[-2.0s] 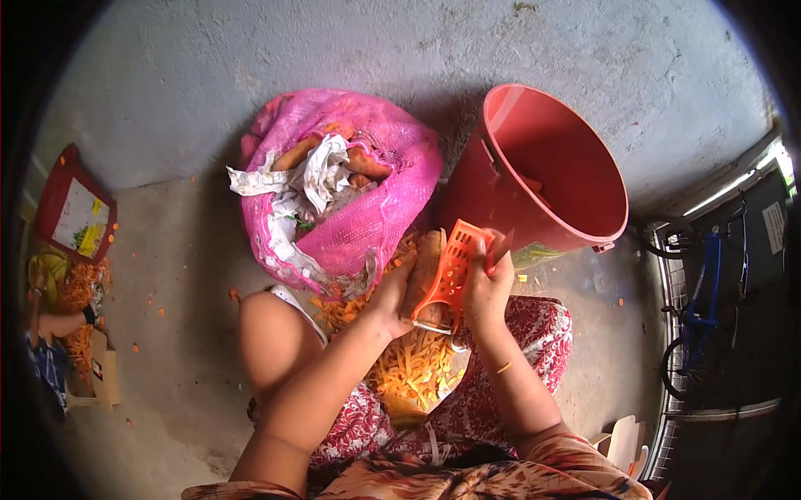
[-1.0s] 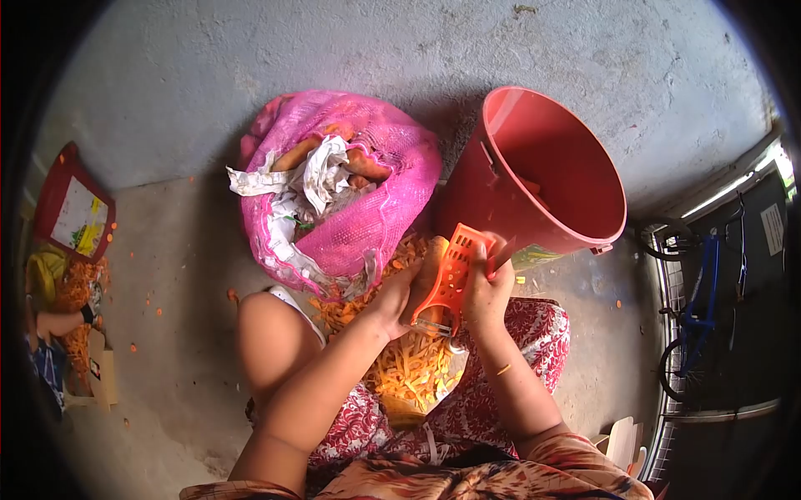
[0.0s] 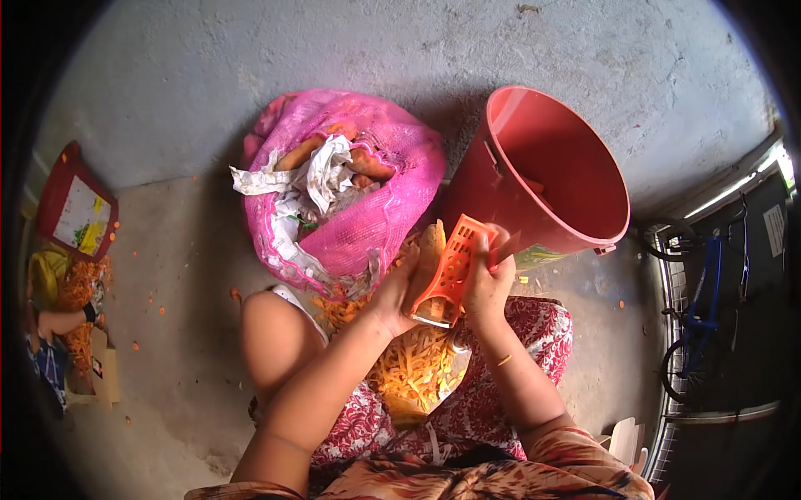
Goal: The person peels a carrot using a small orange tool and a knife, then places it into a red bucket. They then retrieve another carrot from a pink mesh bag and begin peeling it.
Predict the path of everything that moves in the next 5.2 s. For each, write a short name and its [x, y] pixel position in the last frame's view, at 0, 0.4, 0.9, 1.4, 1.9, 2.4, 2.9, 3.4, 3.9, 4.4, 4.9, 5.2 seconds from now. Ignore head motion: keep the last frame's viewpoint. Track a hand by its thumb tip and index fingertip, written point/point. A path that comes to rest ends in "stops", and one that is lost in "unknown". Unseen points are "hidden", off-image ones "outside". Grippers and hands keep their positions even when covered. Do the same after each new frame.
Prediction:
orange plastic peeler: [452, 267] [514, 230] [461, 269] [505, 231] [455, 272] [520, 235] [530, 223] [473, 254] [497, 243] [510, 234] [519, 230] [506, 237]
small red-handled knife: [501, 254] [552, 226] [507, 255] [542, 224] [496, 254] [563, 229] [564, 227] [506, 259] [534, 237] [543, 227] [548, 222] [543, 232]
thick tapered carrot: [427, 265] [447, 304] [431, 276] [445, 312] [431, 278] [439, 299] [450, 319] [438, 310] [440, 301] [446, 306] [451, 304] [440, 306]
left hand: [418, 246]/[451, 246] [441, 272]/[464, 285] [420, 250]/[446, 247] [443, 278]/[466, 285] [426, 254]/[453, 257] [430, 264]/[457, 285] [451, 281]/[472, 304] [437, 269]/[459, 291] [435, 268]/[455, 286] [465, 311]/[458, 285] [449, 331]/[447, 302] [441, 325]/[436, 296]
right hand: [480, 234]/[478, 231] [547, 206]/[541, 210] [487, 235]/[482, 232] [533, 210]/[527, 213] [480, 238]/[475, 238] [553, 214]/[544, 220] [564, 211]/[561, 212] [498, 231]/[499, 227] [523, 219]/[518, 220] [536, 213]/[529, 216] [544, 209]/[544, 212] [534, 217]/[530, 218]

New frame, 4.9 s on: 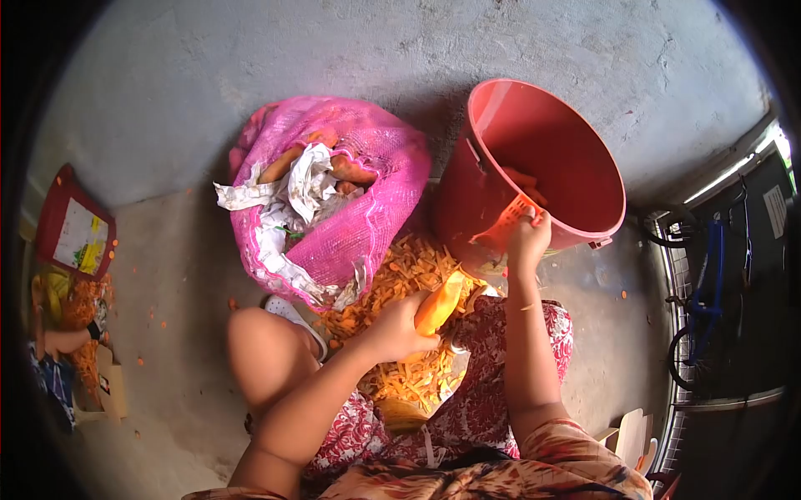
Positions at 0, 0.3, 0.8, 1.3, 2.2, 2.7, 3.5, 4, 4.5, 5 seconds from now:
orange plastic peeler: [506, 229] [489, 238] [494, 231] [437, 276] [442, 269] [483, 230] [434, 265] [473, 245] [440, 279] [428, 299]
small red-handled knife: [536, 219] [528, 231] [531, 225] [475, 253] [483, 251] [517, 224] [470, 240] [511, 231] [467, 243] [446, 263]
thick tapered carrot: [436, 310] [426, 312] [420, 311] [411, 291] [400, 287] [429, 310] [412, 278] [406, 288] [363, 260] [382, 264]
left hand: [434, 338]/[432, 307] [427, 331]/[422, 301] [434, 293]/[436, 293] [406, 260]/[434, 260] [389, 258]/[415, 260] [428, 282]/[446, 301] [400, 249]/[431, 252] [390, 254]/[415, 272] [367, 247]/[367, 241] [386, 271]/[384, 245]
right hand: [530, 205]/[531, 208] [517, 215]/[514, 217] [523, 207]/[523, 206] [456, 239]/[451, 239] [464, 236]/[458, 235] [504, 209]/[504, 214] [451, 232]/[450, 231] [494, 219]/[487, 221] [446, 245]/[443, 248] [432, 269]/[433, 272]

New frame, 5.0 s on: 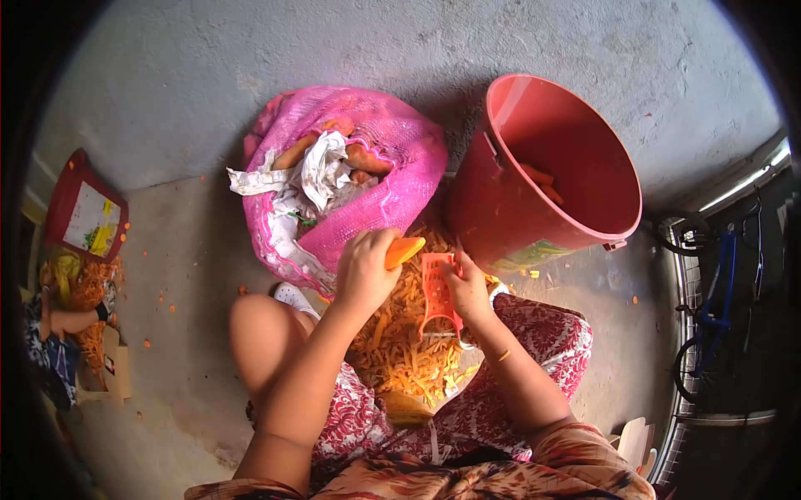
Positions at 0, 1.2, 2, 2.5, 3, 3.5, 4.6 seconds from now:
orange plastic peeler: [438, 292] [429, 331] [458, 315] [441, 307] [432, 314] [432, 317] [434, 327]
small red-handled knife: [458, 256] hidden [466, 269] [454, 275] [438, 283] [438, 280] [429, 299]
thick tapered carrot: [393, 254] [429, 293] [438, 292] [412, 266] [416, 269] [416, 273] [414, 288]
left hand: [397, 261]/[396, 235] [431, 290]/[439, 272] [433, 315]/[440, 276] [413, 291]/[404, 256] [406, 289]/[406, 253] [406, 294]/[408, 260] [415, 316]/[418, 291]
right hand: [443, 262]/[445, 265] [421, 295]/[419, 292] [449, 272]/[438, 271] [443, 281]/[451, 280] [430, 293]/[435, 291] stops

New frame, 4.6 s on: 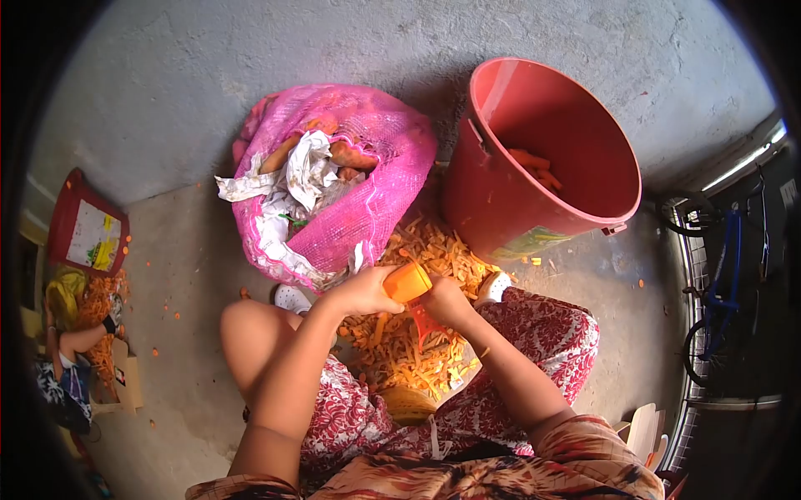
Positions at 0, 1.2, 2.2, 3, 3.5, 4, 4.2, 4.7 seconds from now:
orange plastic peeler: [428, 321] [497, 286] [486, 309] [464, 300] [466, 226] [413, 211] [400, 215] [404, 218]
small red-handled knife: [422, 294] hidden [460, 270] [441, 257] [448, 220] [455, 180] [440, 184] [445, 189]
thick tapered carrot: [403, 284] [385, 346] hidden hidden hidden hidden hidden hidden
thick blunt carrot: [352, 156] [352, 156] [354, 156] [361, 198] [393, 259] [380, 244] [379, 242] [389, 243]
left hand: [404, 312]/[408, 286] [372, 355]/[387, 336] [355, 151]/[328, 147] [329, 204]/[359, 171] [378, 257]/[400, 239] [367, 226]/[394, 225] [374, 223]/[399, 224] [378, 229]/[402, 227]
right hand: [419, 290]/[422, 284] [499, 257]/[504, 250] [474, 277]/[481, 272] [455, 274]/[463, 262] [482, 188]/[474, 187] [422, 178]/[415, 179] [407, 183]/[401, 182] [408, 190]/[407, 187]

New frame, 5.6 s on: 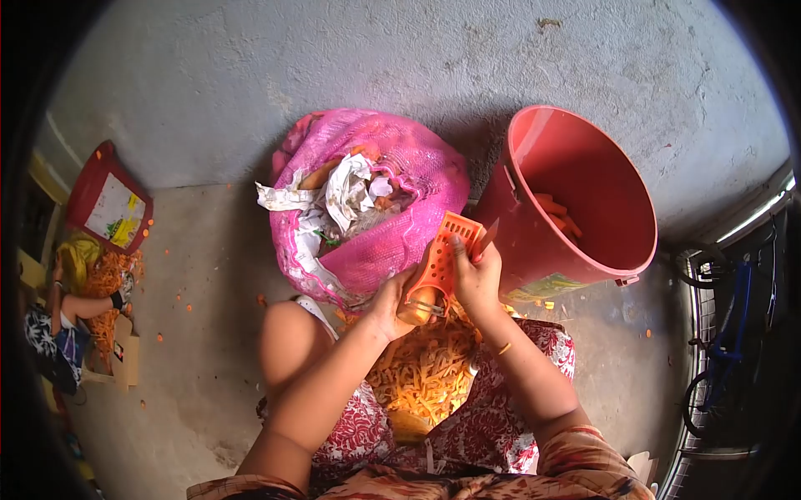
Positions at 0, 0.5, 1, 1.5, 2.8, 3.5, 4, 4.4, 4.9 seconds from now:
orange plastic peeler: [442, 260] [484, 233] [459, 245] [440, 260] [491, 228] [505, 216] [504, 218] [476, 232] [475, 229]
small red-handled knife: [483, 241] [530, 223] [502, 228] [483, 240] [536, 218] [546, 212] [540, 212] [521, 222] [510, 222]
thick blunt carrot: [421, 294] [423, 288] [425, 291] [414, 280] [421, 282] [422, 295] [427, 313] [418, 291] [424, 298]
left hand: [412, 262]/[435, 272] [413, 267]/[437, 275] [418, 265]/[442, 272] [411, 258]/[435, 263] [408, 260]/[434, 271] [410, 270]/[438, 287] [415, 283]/[442, 303] [405, 267]/[434, 283] [414, 274]/[441, 290]
right hand: [452, 236]/[452, 232] [499, 217]/[497, 217] [472, 225]/[474, 221] [450, 234]/[448, 233] [512, 204]/[505, 205] [530, 195]/[525, 200] [528, 195]/[527, 199] [495, 209]/[490, 213] [490, 211]/[489, 210]

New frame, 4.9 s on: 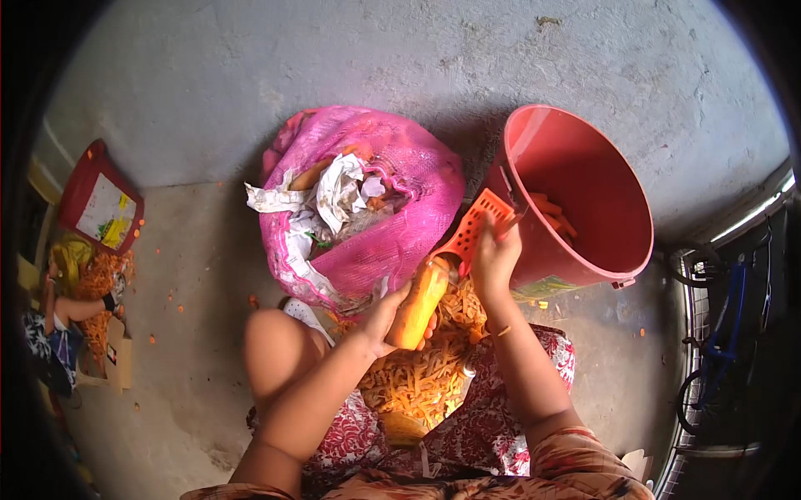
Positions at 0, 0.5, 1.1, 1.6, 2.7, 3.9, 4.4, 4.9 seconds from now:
orange plastic peeler: [471, 232] [517, 217] [424, 264] [447, 248] [432, 265] [493, 226] [428, 275] [431, 277]
small red-handled knife: [507, 226] [555, 212] [464, 241] [487, 225] [469, 238] [536, 216] [470, 256] [472, 260]
thick blunt carrot: [418, 304] [416, 305] [408, 281] [418, 300] [415, 274] [422, 303] [413, 296] [415, 288]
left hand: [408, 279]/[436, 295] [408, 283]/[431, 295] [403, 263]/[424, 265] [410, 272]/[433, 282] [404, 259]/[428, 258] [418, 277]/[438, 294] [411, 264]/[433, 265] [410, 267]/[433, 267]
right hand: [487, 214]/[486, 213] [544, 197]/[538, 199] [431, 237]/[428, 233] [460, 223]/[460, 223] [441, 239]/[443, 234] [514, 201]/[509, 208] [437, 249]/[435, 244] [441, 251]/[445, 248]

